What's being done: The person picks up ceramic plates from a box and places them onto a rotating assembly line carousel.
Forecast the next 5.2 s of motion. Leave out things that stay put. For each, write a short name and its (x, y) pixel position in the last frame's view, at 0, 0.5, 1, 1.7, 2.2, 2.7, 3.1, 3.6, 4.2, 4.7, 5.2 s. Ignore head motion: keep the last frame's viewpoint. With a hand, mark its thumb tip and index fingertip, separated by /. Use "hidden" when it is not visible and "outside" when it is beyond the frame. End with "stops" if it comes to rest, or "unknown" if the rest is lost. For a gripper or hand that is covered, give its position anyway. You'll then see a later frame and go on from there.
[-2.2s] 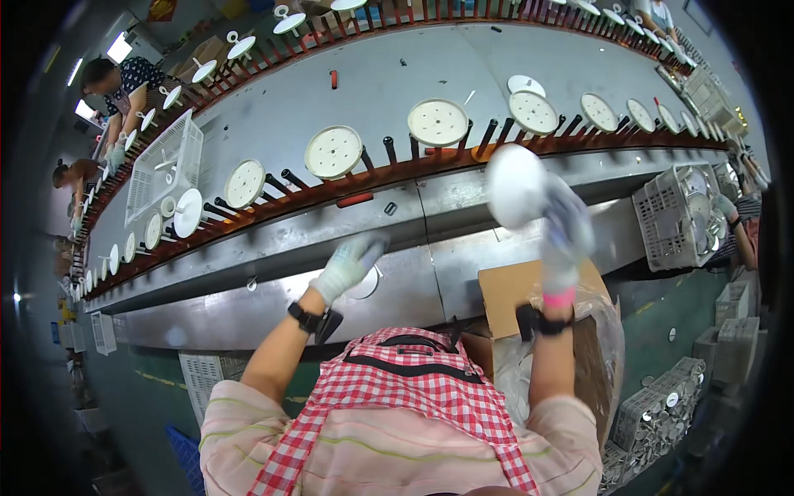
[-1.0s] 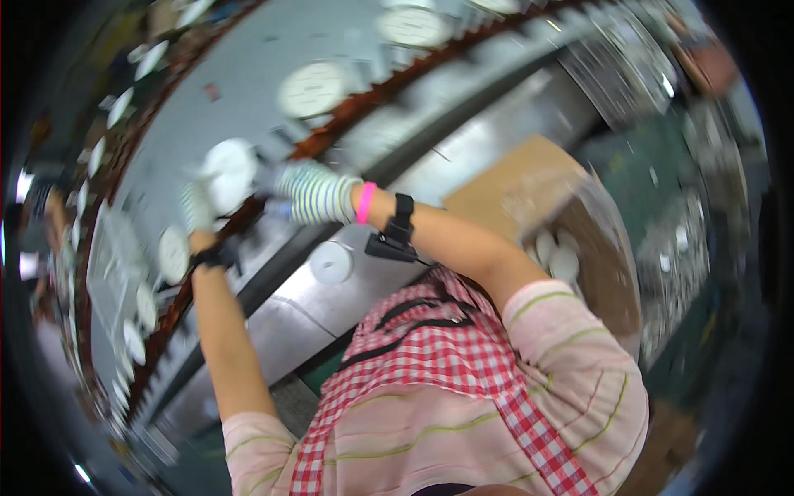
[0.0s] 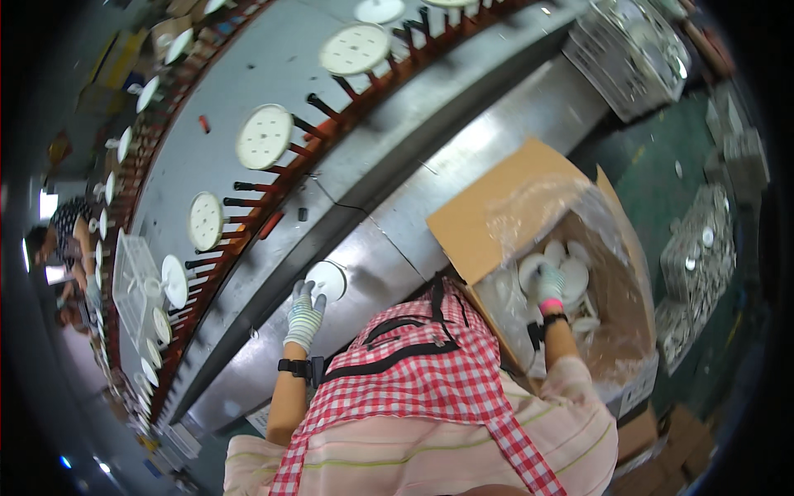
white lid with ring handle: (536, 275) (266, 254) (123, 344) (188, 254) (183, 284) (194, 410) stops
white lid with ring handle: hidden hidden hidden hidden hidden (527, 284) (355, 319) (263, 201) (250, 244) (198, 249) (196, 391)
left hand: (319, 296)/(308, 280) (274, 297)/(278, 284) (160, 217)/(175, 216) (175, 246)/(176, 240) (198, 279)/(176, 283) (269, 281)/(258, 266) (376, 292)/(375, 241) (271, 180)/(271, 161) (271, 159)/(262, 147) (185, 227)/(174, 217) (271, 280)/(255, 268)
right hand: (536, 269)/(537, 267) (356, 199)/(353, 181) (158, 245)/(159, 238) (254, 280)/(249, 261) (515, 278)/(526, 269) (527, 282)/(536, 276) (415, 282)/(413, 250) (309, 114)/(310, 90) (257, 140)/(270, 130) (312, 270)/(298, 248) (516, 275)/(524, 264)

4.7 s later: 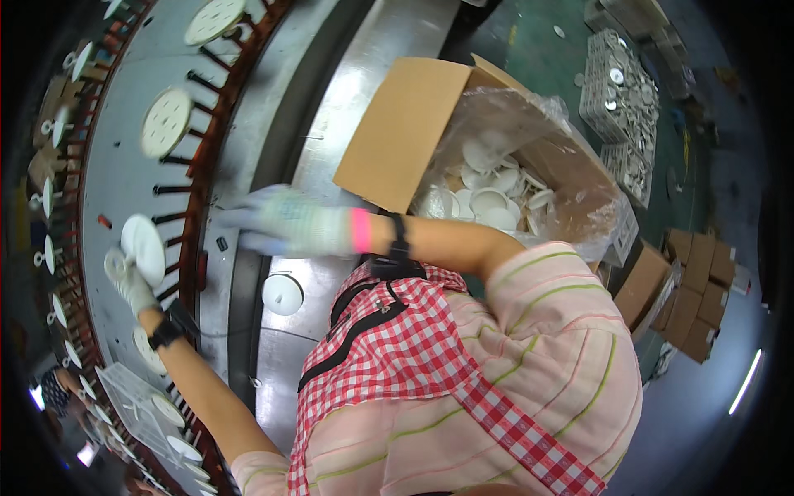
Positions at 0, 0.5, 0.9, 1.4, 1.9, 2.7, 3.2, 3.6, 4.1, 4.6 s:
white lid with ring handle: (143, 250) (165, 414) stops
white lid with ring handle: hidden (493, 211) (498, 202) (396, 228) (189, 97) (192, 177) (184, 460) stops
white lid with ring handle: hidden hidden hidden hidden hidden hidden hidden hidden (510, 225) (539, 228)
left hand: (132, 237)/(119, 231) (226, 262)/(207, 254) (313, 236)/(309, 216) (379, 210)/(385, 181) (243, 131)/(224, 117) (195, 144)/(182, 131) (207, 264)/(183, 253) (267, 272)/(255, 255) (285, 275)/(278, 259) (315, 273)/(308, 260)
right hand: (262, 224)/(240, 203) (498, 202)/(504, 190) (509, 206)/(512, 195) (415, 196)/(393, 178) (237, 45)/(253, 23) (177, 126)/(191, 115) (472, 176)/(465, 194) (501, 212)/(509, 207) (514, 238)/(517, 232) (507, 218)/(507, 213)

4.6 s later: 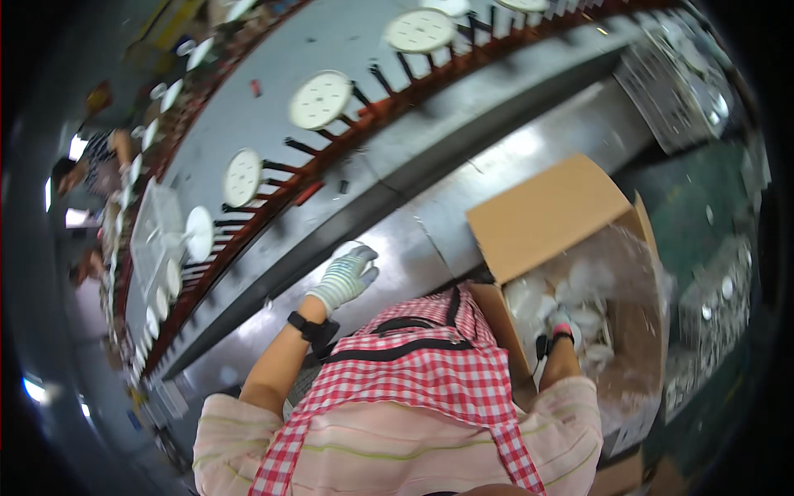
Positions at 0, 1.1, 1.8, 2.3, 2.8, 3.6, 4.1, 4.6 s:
white lid with ring handle: (564, 322) (277, 151) (196, 204) (161, 330) stops
white lid with ring handle: hidden hidden hidden (543, 309) (559, 322) (367, 74) (333, 112) (239, 148)
left hand: (362, 270)/(360, 256) (288, 74)/(301, 85) (183, 204)/(180, 191) (239, 251)/(225, 240) (351, 266)/(346, 251) (323, 52)/(321, 53) (311, 91)/(304, 90) (217, 153)/(199, 149)
right hand: (539, 302)/(541, 297) (303, 97)/(300, 89) (304, 301)/(306, 289) (553, 294)/(556, 293) (584, 306)/(585, 298) (373, 59)/(380, 41) (324, 60)/(336, 61) (434, 259)/(425, 251)

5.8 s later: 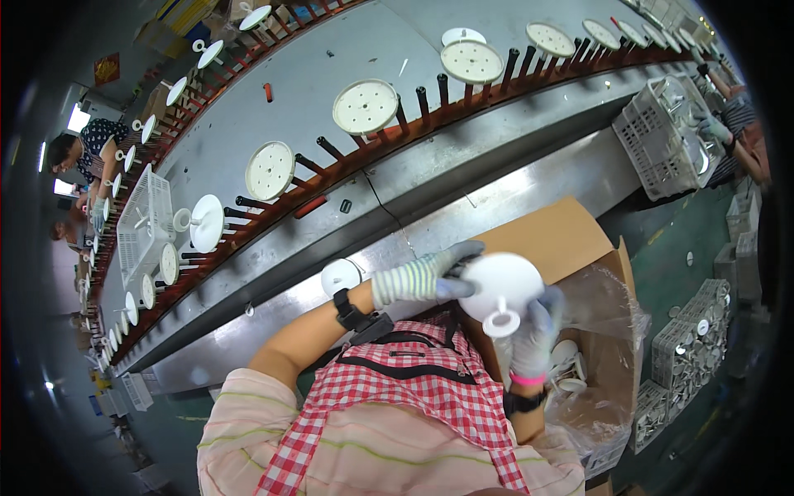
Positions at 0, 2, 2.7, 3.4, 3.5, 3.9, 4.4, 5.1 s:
white lid with ring handle: (500, 288) (282, 137) (105, 339) stops
white lid with ring handle: hidden hidden (548, 320) (436, 115) (383, 88) (339, 113) (301, 150) (223, 212)
left hand: (475, 286)/(483, 250) (235, 150)/(220, 143) (208, 226)/(187, 215) (247, 212)/(234, 194) (267, 189)/(260, 168) (330, 85)/(331, 82) (302, 114)/(299, 107) (251, 177)/(243, 161)
right hand: (534, 300)/(538, 286) (570, 301)/(565, 304) (557, 309)/(558, 306) (472, 101)/(476, 75) (407, 55)/(404, 38) (381, 92)/(373, 71) (307, 101)/(321, 98) (245, 159)/(259, 156)

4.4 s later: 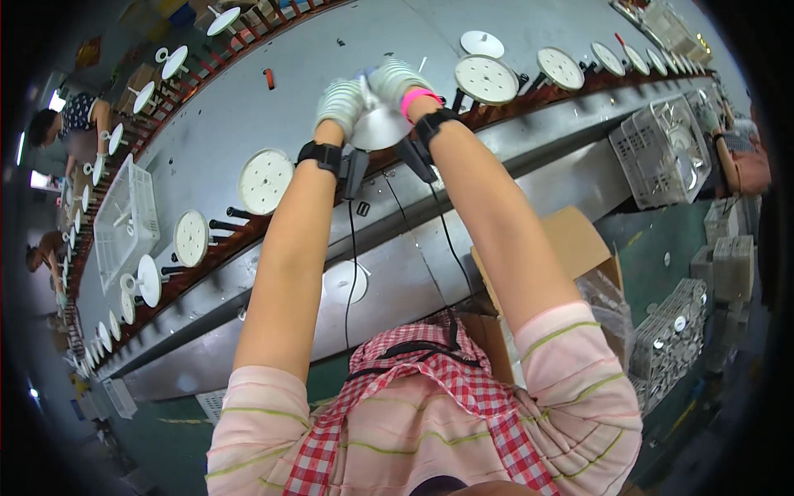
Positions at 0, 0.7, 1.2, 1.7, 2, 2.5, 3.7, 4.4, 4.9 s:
white lid with ring handle: (376, 122) (297, 174) (203, 171) (177, 233) (184, 273) stops
white lid with ring handle: hidden hidden hidden (541, 315) (545, 322) (456, 107) (254, 132) (120, 317) (120, 317)
white lid with ring handle: hidden hidden hidden hidden hidden hidden hidden (536, 303) (606, 297)
left hand: (354, 90)/(347, 84) (281, 151)/(272, 133) (174, 180)/(166, 172) (194, 237)/(176, 225) (216, 250)/(204, 241) (351, 120)/(347, 103) (257, 136)/(240, 123) (355, 256)/(351, 238) (375, 252)/(375, 240)
right hand: (358, 78)/(367, 78) (295, 126)/(307, 126) (516, 299)/(505, 308) (545, 326)/(545, 322) (570, 314)/(578, 299) (442, 58)/(435, 41) (524, 299)/(513, 312) (544, 304)/(544, 303) (619, 291)/(619, 267)

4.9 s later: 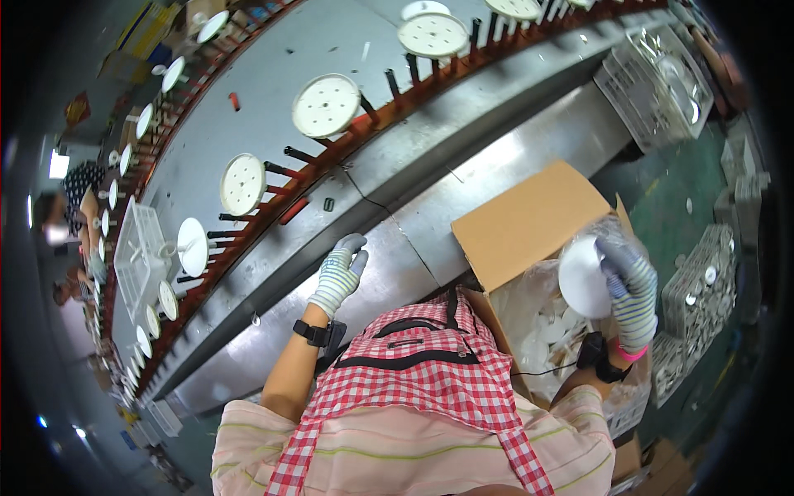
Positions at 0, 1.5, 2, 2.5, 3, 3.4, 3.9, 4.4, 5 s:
white lid with ring handle: (586, 277) (246, 145) (195, 183) (175, 306) stops
white lid with ring handle: hidden hidden hidden (551, 276) (407, 163) (429, 57) (384, 93) (279, 121) (208, 158)
left hand: (362, 252)/(362, 240) (233, 136)/(231, 117) (176, 178)/(175, 168) (288, 252)/(276, 229) (389, 158)/(391, 133) (378, 117)/(376, 104) (362, 68)/(352, 76) (250, 114)/(255, 112) (189, 183)/(200, 203)
right hand: (610, 265)/(606, 238) (323, 215)/(321, 205) (511, 291)/(519, 290) (566, 280)/(560, 260) (414, 160)/(410, 137) (427, 38)/(444, 32) (366, 94)/(378, 69) (404, 242)/(390, 238) (483, 287)/(485, 285)

